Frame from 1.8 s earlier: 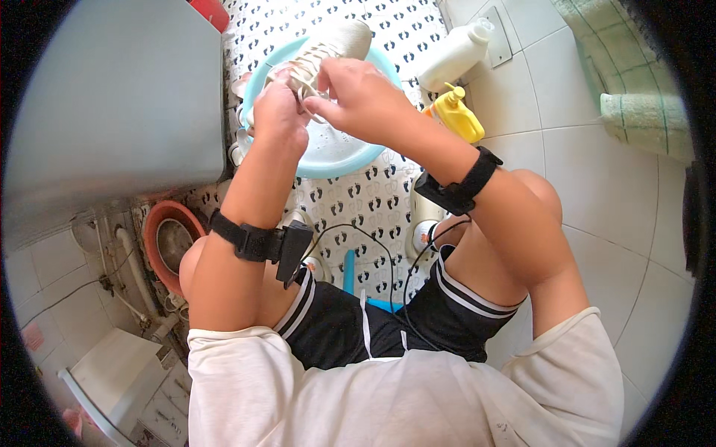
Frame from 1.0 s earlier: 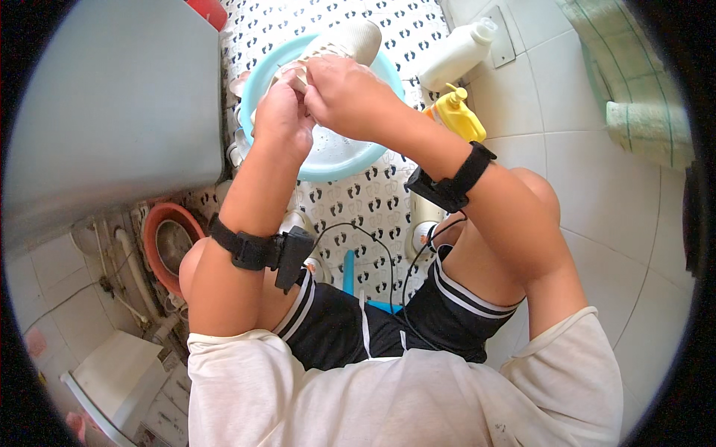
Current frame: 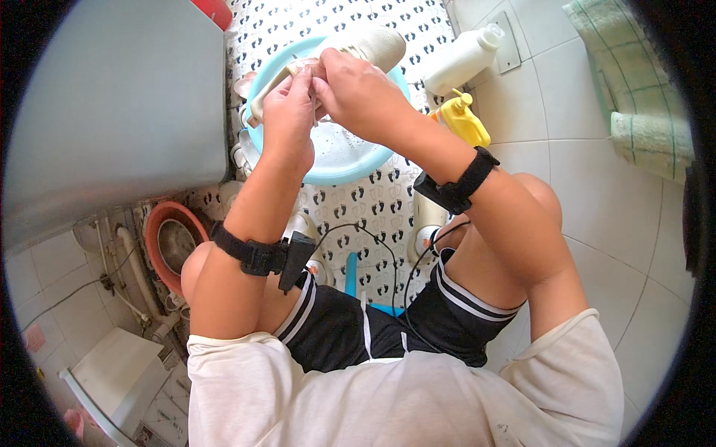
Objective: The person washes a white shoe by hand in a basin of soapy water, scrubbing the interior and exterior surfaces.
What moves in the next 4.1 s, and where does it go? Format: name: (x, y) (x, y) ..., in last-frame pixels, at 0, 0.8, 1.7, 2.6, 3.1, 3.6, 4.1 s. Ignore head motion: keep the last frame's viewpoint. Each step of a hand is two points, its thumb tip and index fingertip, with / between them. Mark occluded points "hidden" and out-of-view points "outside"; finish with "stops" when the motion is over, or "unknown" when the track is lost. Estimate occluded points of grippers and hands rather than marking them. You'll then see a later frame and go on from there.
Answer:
white sneaker: (331, 67) (332, 65) (327, 69) (311, 63) (315, 68) (323, 74) (325, 69)
white shoelace: (317, 64) (316, 74) (315, 75) (312, 66) (311, 63) (330, 76) (326, 75)
left hand: (307, 65)/(322, 67) (302, 70)/(315, 66) (307, 71)/(319, 69) (275, 65)/(293, 60) (275, 61)/(297, 59) (311, 67)/(327, 69) (310, 63)/(321, 69)
right hand: (316, 80)/(329, 75) (314, 87)/(323, 75) (315, 84)/(323, 74) (328, 65)/(337, 62) (328, 59)/(339, 58) (331, 61)/(340, 56) (322, 73)/(340, 56)

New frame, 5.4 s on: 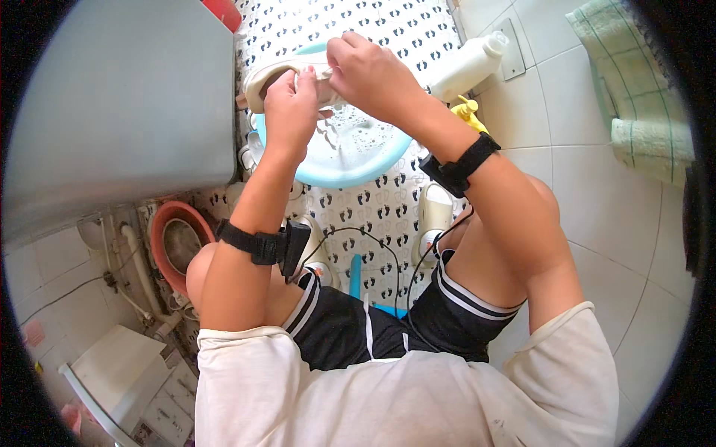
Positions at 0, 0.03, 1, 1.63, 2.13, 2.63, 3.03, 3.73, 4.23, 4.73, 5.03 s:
white shoelace: (328, 76) (327, 76) (331, 76) (341, 67) (334, 84) (343, 66) (333, 90) (338, 65) (339, 85) (353, 58) (335, 65)
right hand: (330, 73)/(342, 60) (329, 74)/(340, 63) (332, 74)/(340, 63) (350, 53)/(363, 45) (340, 78)/(339, 67) (362, 54)/(366, 44) (339, 76)/(337, 66) (360, 45)/(365, 39) (342, 74)/(349, 67) (376, 29)/(390, 28) (359, 55)/(350, 39)

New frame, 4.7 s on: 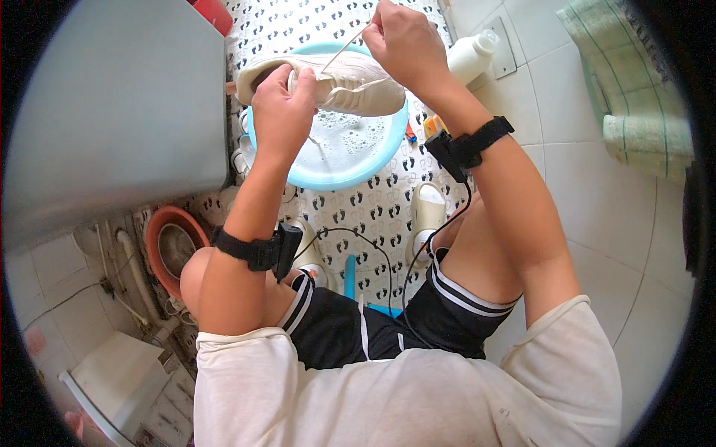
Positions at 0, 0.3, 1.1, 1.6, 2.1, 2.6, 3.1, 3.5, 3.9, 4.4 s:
white shoelace: (339, 59) (320, 67) (330, 96) (335, 89) (341, 82) (334, 88) (325, 84) (339, 80) (333, 79) (328, 90)
left hand: (307, 70)/(311, 80) (300, 73)/(301, 76) (313, 80)/(319, 79) (308, 83)/(309, 68) (306, 84)/(308, 68) (307, 87)/(304, 70) (310, 78)/(318, 80) (304, 76)/(314, 84) (313, 79)/(320, 82) (312, 78)/(316, 82)
right hand: (361, 30)/(375, 28) (344, 56)/(335, 41) (331, 77)/(341, 67) (337, 68)/(347, 65) (348, 60)/(349, 62) (333, 75)/(339, 71) (332, 81)/(339, 79) (354, 47)/(346, 60) (334, 77)/(342, 63) (331, 79)/(336, 75)

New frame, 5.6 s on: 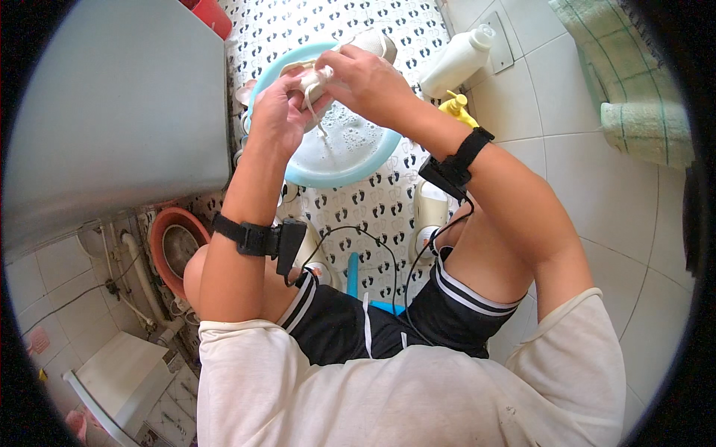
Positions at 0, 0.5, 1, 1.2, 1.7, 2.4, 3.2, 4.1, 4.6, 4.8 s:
white sneaker: (321, 77) (326, 84) (328, 94) (329, 97) (329, 93) (330, 101) (325, 95) (320, 87) stops
white shoelace: (318, 80) (322, 87) (322, 75) (322, 73) (332, 69) (327, 79) (322, 77) stops
left hand: (298, 79)/(303, 66) (324, 80)/(322, 68) (326, 86)/(315, 66) (327, 88)/(312, 62) (316, 76)/(313, 63) (328, 81)/(318, 60) (309, 78)/(306, 74) (306, 71)/(302, 69) (321, 79)/(316, 74) (307, 74)/(302, 71)
right hand: (327, 87)/(325, 72) (337, 81)/(331, 72) (336, 84)/(337, 73) (333, 80)/(336, 74) (345, 65)/(346, 61) (335, 76)/(336, 70) (334, 80)/(339, 75) (332, 92)/(346, 82) (324, 85)/(331, 79) (332, 92)/(337, 85)

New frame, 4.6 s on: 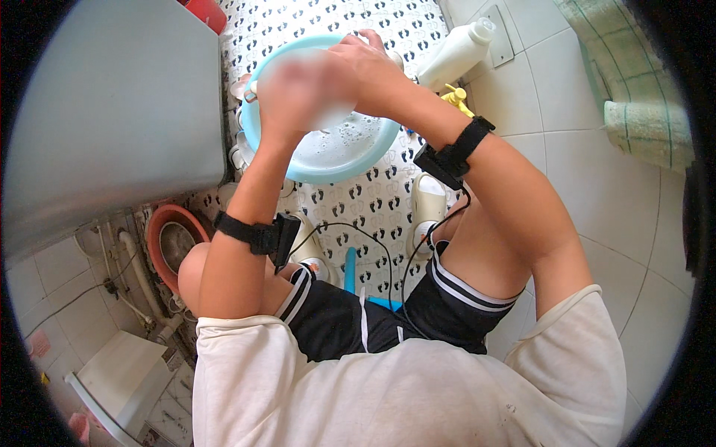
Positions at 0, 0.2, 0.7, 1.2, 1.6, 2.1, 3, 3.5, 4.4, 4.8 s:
white sneaker: (320, 82) (318, 81) (321, 81) (314, 78) (318, 79) (314, 76) (319, 83) (305, 77) (317, 65) (309, 65)
left hand: (317, 71)/(312, 67) (303, 67)/(298, 64) (307, 70)/(307, 68) (293, 66)/(289, 64) (298, 68)/(295, 67) (299, 69)/(296, 67) (307, 75)/(303, 74) (293, 72)/(290, 72) (304, 70)/(306, 63) (287, 69)/(290, 60)
right hand: (320, 78)/(328, 72) (328, 84)/(333, 78) (323, 81)/(336, 69) (333, 86)/(336, 77) (325, 80)/(337, 65) (324, 75)/(326, 70) (319, 78)/(329, 73) (325, 90)/(328, 81) (317, 69)/(334, 68) (331, 60)/(337, 61)

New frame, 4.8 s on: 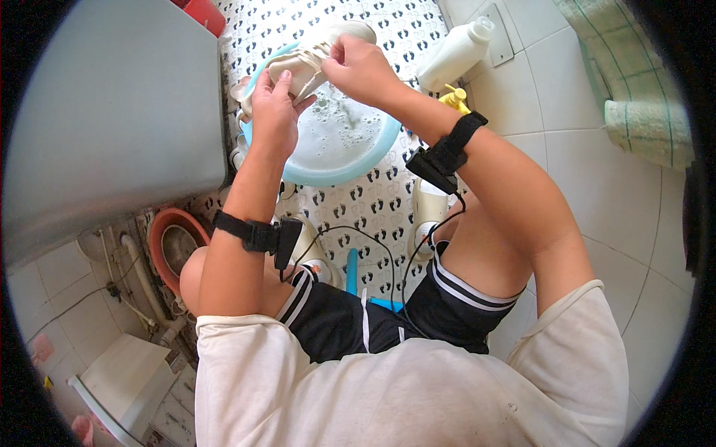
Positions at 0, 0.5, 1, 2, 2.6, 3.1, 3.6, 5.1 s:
white sneaker: (308, 66) (313, 72) (314, 80) (287, 67) (285, 62) (296, 62) (290, 52) (283, 55)
white shoelace: (313, 60) (312, 62) (316, 68) (316, 78) (303, 60) (298, 73) (304, 66) (315, 56)
left hand: (285, 70)/(288, 61) (299, 72)/(301, 63) (299, 78)/(302, 70) (255, 71)/(256, 66) (262, 65)/(262, 59) (266, 74)/(275, 66) (284, 66)/(285, 57) (291, 63)/(284, 45)
right hand: (329, 60)/(336, 61) (314, 68)/(326, 60) (313, 66)/(317, 60) (355, 90)/(358, 88) (324, 67)/(347, 55) (298, 83)/(310, 75) (302, 73)/(314, 70) (320, 53)/(329, 50)

